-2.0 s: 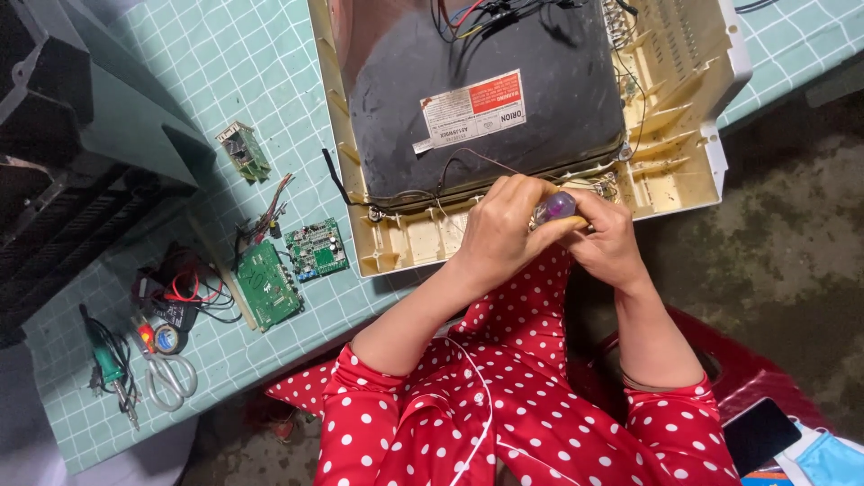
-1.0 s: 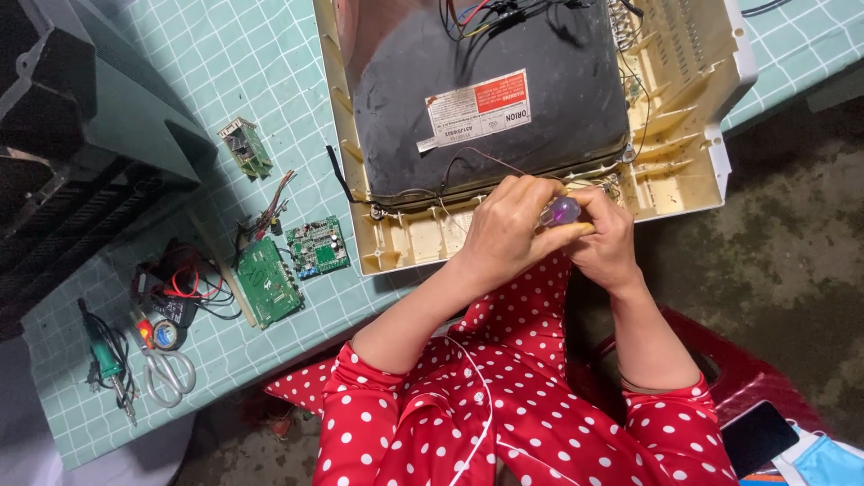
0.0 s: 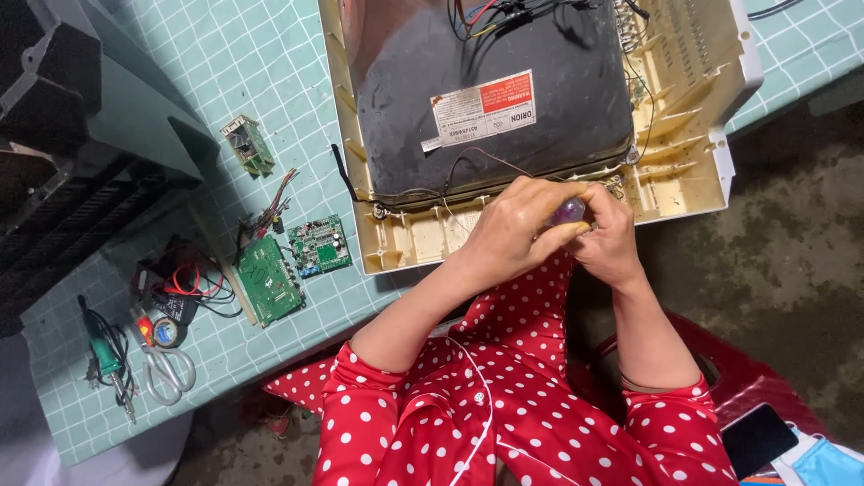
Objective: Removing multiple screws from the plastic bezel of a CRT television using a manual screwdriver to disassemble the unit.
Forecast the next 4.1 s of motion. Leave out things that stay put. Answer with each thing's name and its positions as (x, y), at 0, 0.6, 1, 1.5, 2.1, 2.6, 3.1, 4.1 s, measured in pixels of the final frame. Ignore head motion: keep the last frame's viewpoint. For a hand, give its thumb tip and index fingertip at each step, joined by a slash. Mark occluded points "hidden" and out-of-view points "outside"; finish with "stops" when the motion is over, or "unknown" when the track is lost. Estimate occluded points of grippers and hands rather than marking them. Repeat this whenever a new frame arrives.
left hand: (583, 226)/(583, 187) (585, 223)/(567, 195) (586, 222)/(580, 189) (577, 224)/(576, 178) (392, 236)/(381, 218) (381, 247)/(373, 235) (414, 253)/(405, 243) (435, 239)/(426, 224)
right hand: (550, 217)/(568, 207) (550, 223)/(557, 207) (549, 214)/(564, 209) (543, 217)/(566, 205) (544, 218)/(563, 198) (547, 216)/(565, 200) (539, 214)/(552, 188) (543, 223)/(547, 200)

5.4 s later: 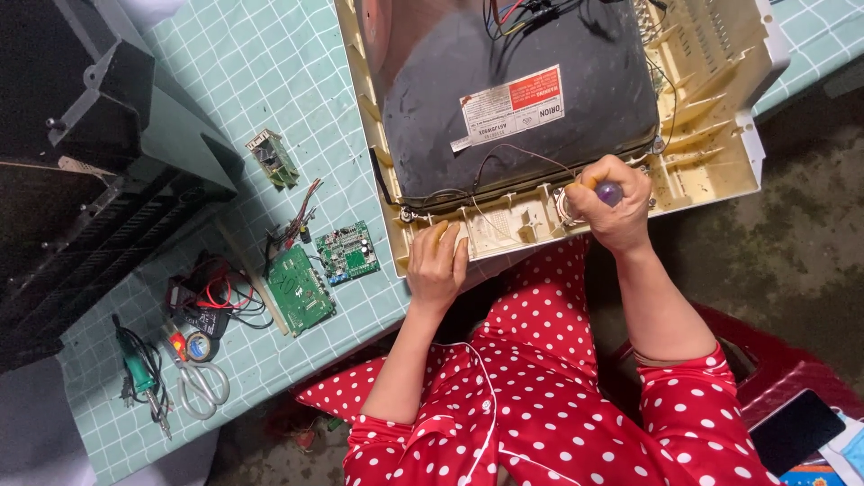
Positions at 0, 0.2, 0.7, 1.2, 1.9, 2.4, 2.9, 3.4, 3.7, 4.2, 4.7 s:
purple-handled screwdriver: (606, 194) (607, 193) (609, 203) (613, 193) (615, 194) (601, 197) (596, 208) (598, 204) (596, 202) (604, 216) (689, 186)
left hand: (464, 239)/(457, 226) (464, 239)/(457, 226) (465, 239)/(458, 226) (477, 245)/(461, 228) (492, 256)/(466, 241) (492, 256)/(465, 242) (491, 258)/(463, 242) (493, 259)/(464, 241) (492, 260)/(463, 242) (491, 261)/(463, 242) (495, 251)/(466, 238)
right hand: (562, 184)/(584, 202) (563, 186)/(586, 200) (593, 224)/(587, 226) (587, 206)/(587, 226) (579, 196)/(590, 222) (563, 207)/(574, 193) (565, 219)/(579, 203) (561, 217)/(577, 200) (563, 212)/(572, 191) (578, 231)/(583, 214) (746, 193)/(757, 174)

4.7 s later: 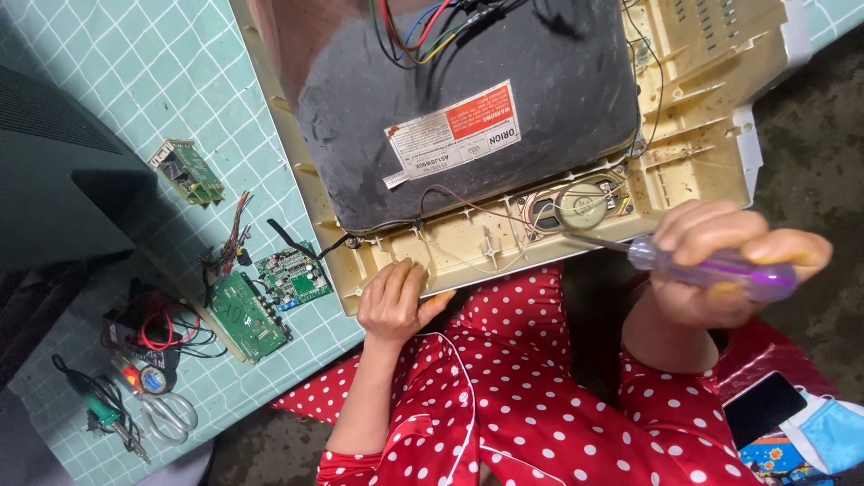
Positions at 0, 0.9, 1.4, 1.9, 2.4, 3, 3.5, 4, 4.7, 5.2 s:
purple-handled screwdriver: (671, 262) (740, 237) (736, 257) (740, 265) (741, 271) (741, 270) (739, 259) (735, 249) (731, 245) (724, 239)
right hand: (740, 289)/(755, 256) (793, 264)/(814, 233) (817, 303)/(820, 258) (818, 310)/(826, 265) (815, 319)/(822, 271) (814, 318)/(821, 270) (805, 291)/(810, 255) (780, 274)/(798, 242) (773, 262)/(788, 233) (762, 255)/(779, 227)

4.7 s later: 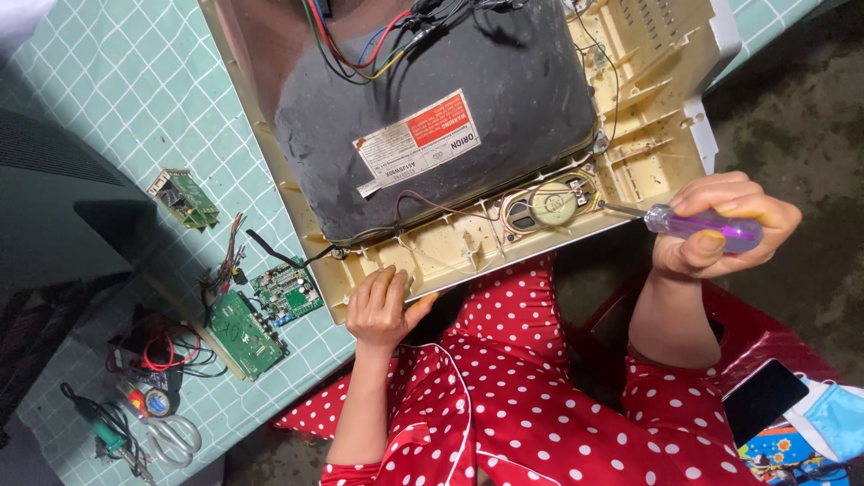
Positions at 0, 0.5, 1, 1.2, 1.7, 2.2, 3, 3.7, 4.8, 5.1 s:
purple-handled screwdriver: (678, 224) (672, 219) (669, 214) (669, 214) (667, 211) (667, 210) (646, 242) (596, 255) (532, 223) (532, 219)
right hand: (712, 236)/(730, 209) (703, 230)/(722, 205) (697, 221)/(715, 199) (695, 220)/(714, 196) (695, 216)/(712, 194) (697, 216)/(715, 194) (712, 274)/(707, 238) (652, 282)/(647, 245) (543, 230)/(558, 208) (543, 223)/(558, 202)

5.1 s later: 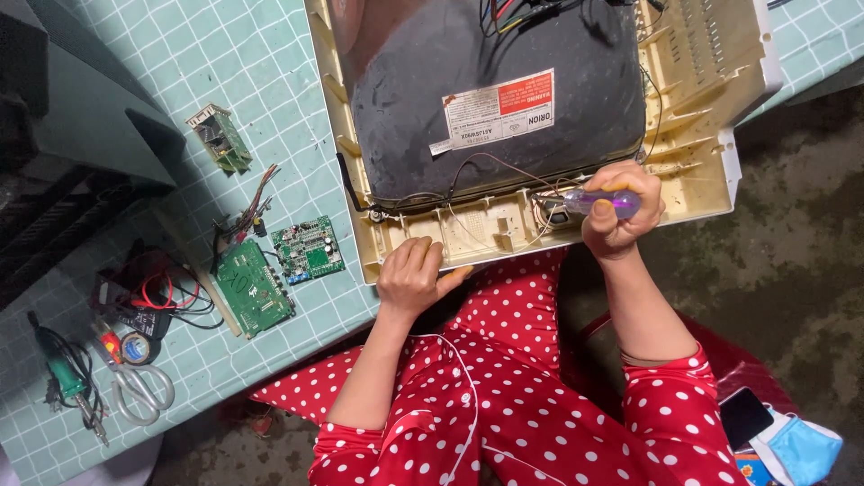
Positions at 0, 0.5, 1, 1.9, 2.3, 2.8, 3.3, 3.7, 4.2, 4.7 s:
purple-handled screwdriver: (583, 203) (584, 199) (584, 198) (584, 197) (579, 198) (576, 200) (579, 192) (590, 186) stops
right hand: (599, 203)/(607, 192) (603, 200)/(610, 188) (606, 199)/(611, 187) (608, 198)/(614, 185) (590, 201)/(598, 187) (562, 205)/(577, 185) (594, 208)/(585, 180) (610, 194)/(608, 168) (630, 197)/(629, 166) (627, 191)/(626, 164)

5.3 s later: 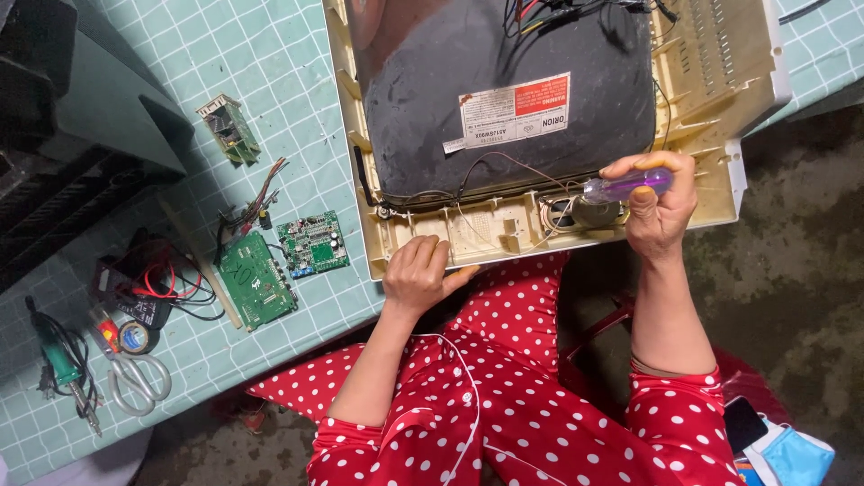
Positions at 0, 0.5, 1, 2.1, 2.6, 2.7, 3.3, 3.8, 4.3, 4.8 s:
purple-handled screwdriver: (612, 189) (612, 188) (611, 187) (603, 196) (606, 178) (607, 179) (599, 186) (621, 175) (589, 178) (590, 181)
right hand: (642, 194)/(643, 168) (648, 193)/(646, 166) (641, 190)/(641, 167) (625, 210)/(625, 185) (623, 174)/(632, 153) (625, 175)/(636, 155) (596, 161)/(626, 163) (596, 167)/(617, 165) (579, 181)/(584, 165) (576, 173)/(591, 164)

